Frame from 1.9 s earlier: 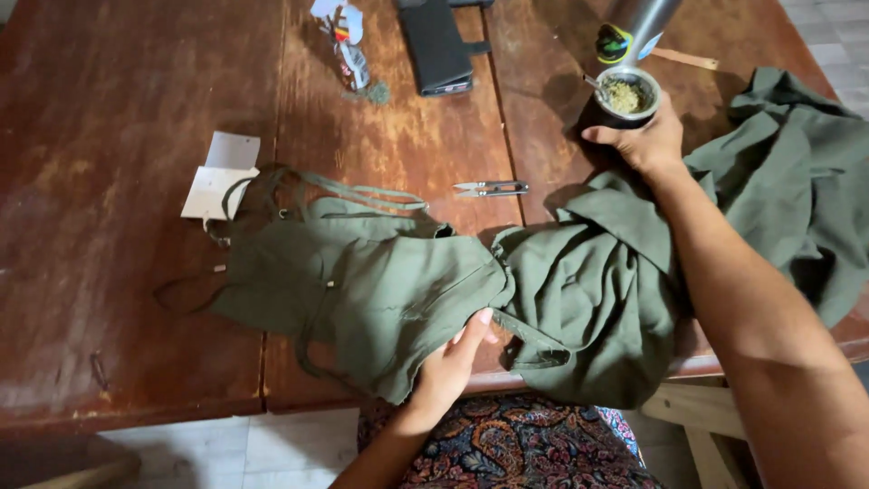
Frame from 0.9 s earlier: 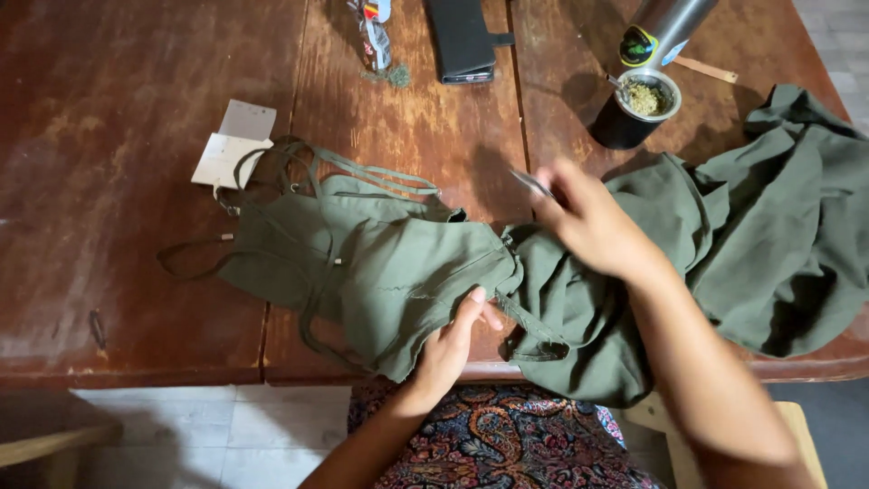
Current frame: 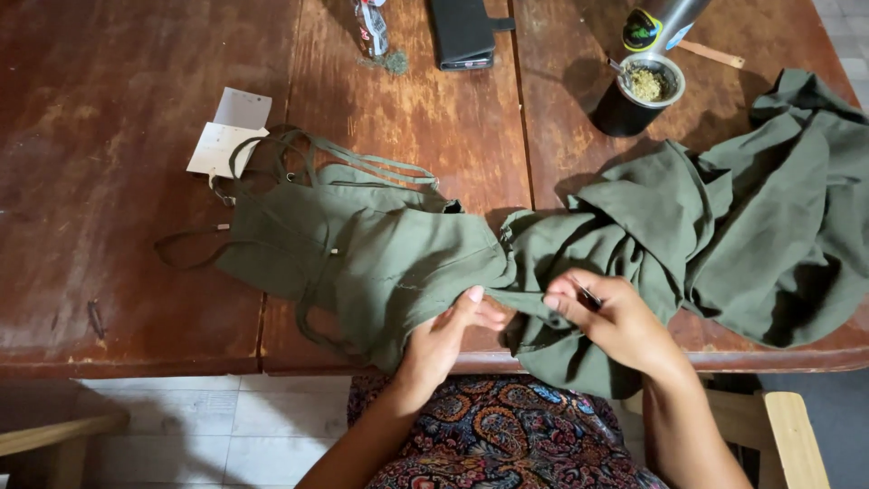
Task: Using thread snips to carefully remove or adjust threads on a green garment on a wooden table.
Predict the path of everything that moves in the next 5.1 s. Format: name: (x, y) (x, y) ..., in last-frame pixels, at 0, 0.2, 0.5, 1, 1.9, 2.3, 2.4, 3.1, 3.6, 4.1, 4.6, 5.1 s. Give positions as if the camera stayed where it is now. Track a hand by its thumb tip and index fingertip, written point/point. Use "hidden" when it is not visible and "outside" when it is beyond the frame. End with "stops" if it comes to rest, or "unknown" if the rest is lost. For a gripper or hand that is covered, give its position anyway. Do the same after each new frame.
metal thread snips: (588, 295) (567, 289) (584, 279) (524, 325) (525, 325) (525, 325) (524, 325) (525, 326) (526, 324) (526, 325) (562, 309) (582, 290)
left hand: (478, 291)/(498, 313) (486, 286)/(521, 304) (487, 288)/(526, 294) (497, 295)/(524, 294) (505, 297)/(503, 293) (515, 297)/(512, 293) (518, 296)/(515, 292) (516, 284)/(509, 291) (506, 298)/(505, 297) (509, 302)/(507, 299) (498, 291)/(513, 297) (479, 288)/(507, 309)
right hand: (543, 301)/(550, 310) (531, 298)/(533, 298) (562, 294)/(551, 286) (527, 301)/(499, 326) (520, 304)/(507, 330) (520, 302)/(507, 328) (519, 302)/(506, 328) (519, 305)/(505, 331) (522, 302)/(507, 327) (521, 301)/(508, 327) (533, 312)/(530, 296) (547, 294)/(554, 304)

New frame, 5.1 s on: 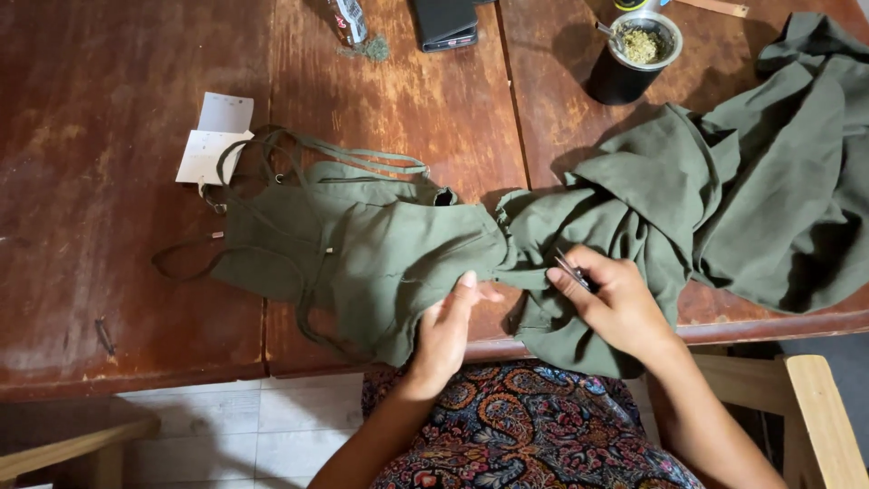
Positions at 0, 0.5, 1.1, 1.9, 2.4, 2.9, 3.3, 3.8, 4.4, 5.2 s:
metal thread snips: (576, 274) (560, 274) (513, 309) (515, 310) (516, 311) (517, 310) (516, 308) (548, 303) (556, 294) (571, 274)
left hand: (473, 277)/(504, 297) (473, 270)/(509, 276) (491, 272)/(513, 286) (501, 262)/(505, 269) (495, 266)/(508, 270) (482, 279)/(496, 283) (494, 279)/(501, 278) (487, 287)/(500, 292) (482, 277)/(499, 289) (493, 279)/(517, 285)
right hand: (543, 279)/(552, 288) (564, 278)/(537, 289) (516, 290)/(498, 321) (514, 289)/(500, 317) (514, 291)/(503, 316) (515, 287)/(501, 314) (518, 289)/(504, 316) (509, 310)/(525, 288) (523, 294)/(525, 287) (571, 289)/(538, 297)

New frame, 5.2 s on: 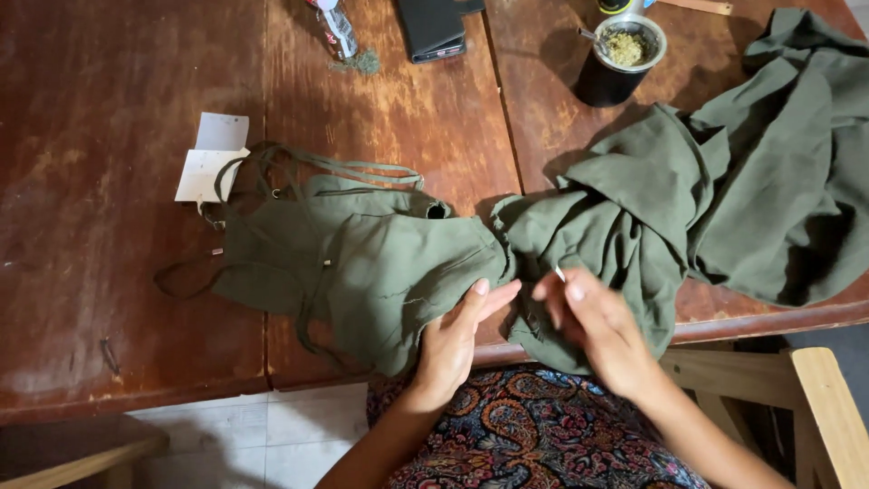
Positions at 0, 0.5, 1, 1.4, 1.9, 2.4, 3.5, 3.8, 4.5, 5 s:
metal thread snips: (562, 278) (521, 321) (520, 321) (520, 321) (521, 321) (522, 319) (546, 289) (565, 287) (535, 314) (521, 316)
left hand: (486, 286)/(512, 290) (494, 281)/(502, 277) (491, 283)/(500, 278) (492, 285)/(496, 277) (489, 285)/(503, 284) (483, 286)/(508, 308) (480, 285)/(506, 287) (474, 286)/(506, 296) (485, 281)/(515, 289) (492, 278)/(514, 288)
right hand: (563, 292)/(532, 301) (523, 301)/(504, 326) (520, 300)/(503, 326) (519, 299)/(504, 326) (520, 301)/(506, 327) (520, 296)/(505, 321) (517, 296)/(520, 288) (539, 290)/(543, 300) (551, 297)/(514, 325) (523, 295)/(507, 325)

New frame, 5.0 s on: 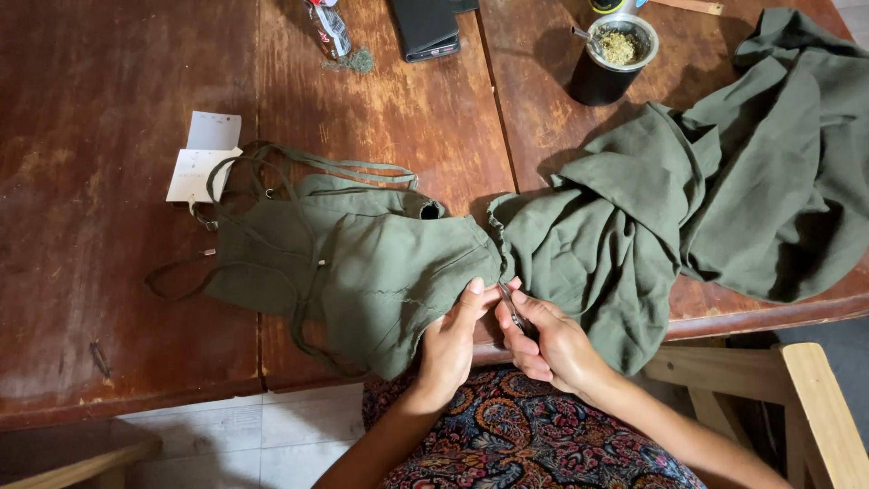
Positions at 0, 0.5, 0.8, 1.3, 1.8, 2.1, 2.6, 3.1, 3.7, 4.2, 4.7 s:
metal thread snips: (516, 314) (516, 313) (516, 314) (516, 313) (517, 316) (517, 315) (519, 317) (518, 317) (575, 267) stops
left hand: (487, 276)/(509, 286) (487, 278)/(506, 287) (490, 280)/(502, 283) (489, 280)/(506, 286) (484, 280)/(512, 291) (480, 282)/(511, 293) (475, 290)/(509, 291) (461, 289)/(499, 284) (414, 392)/(427, 378) unknown
right hand: (518, 293)/(502, 323) (517, 291)/(502, 321) (518, 290)/(502, 321) (517, 291)/(503, 320) (517, 293)/(502, 323) (518, 294)/(502, 323) (513, 293)/(513, 329) (522, 300)/(505, 332) (610, 252)/(625, 200) unknown

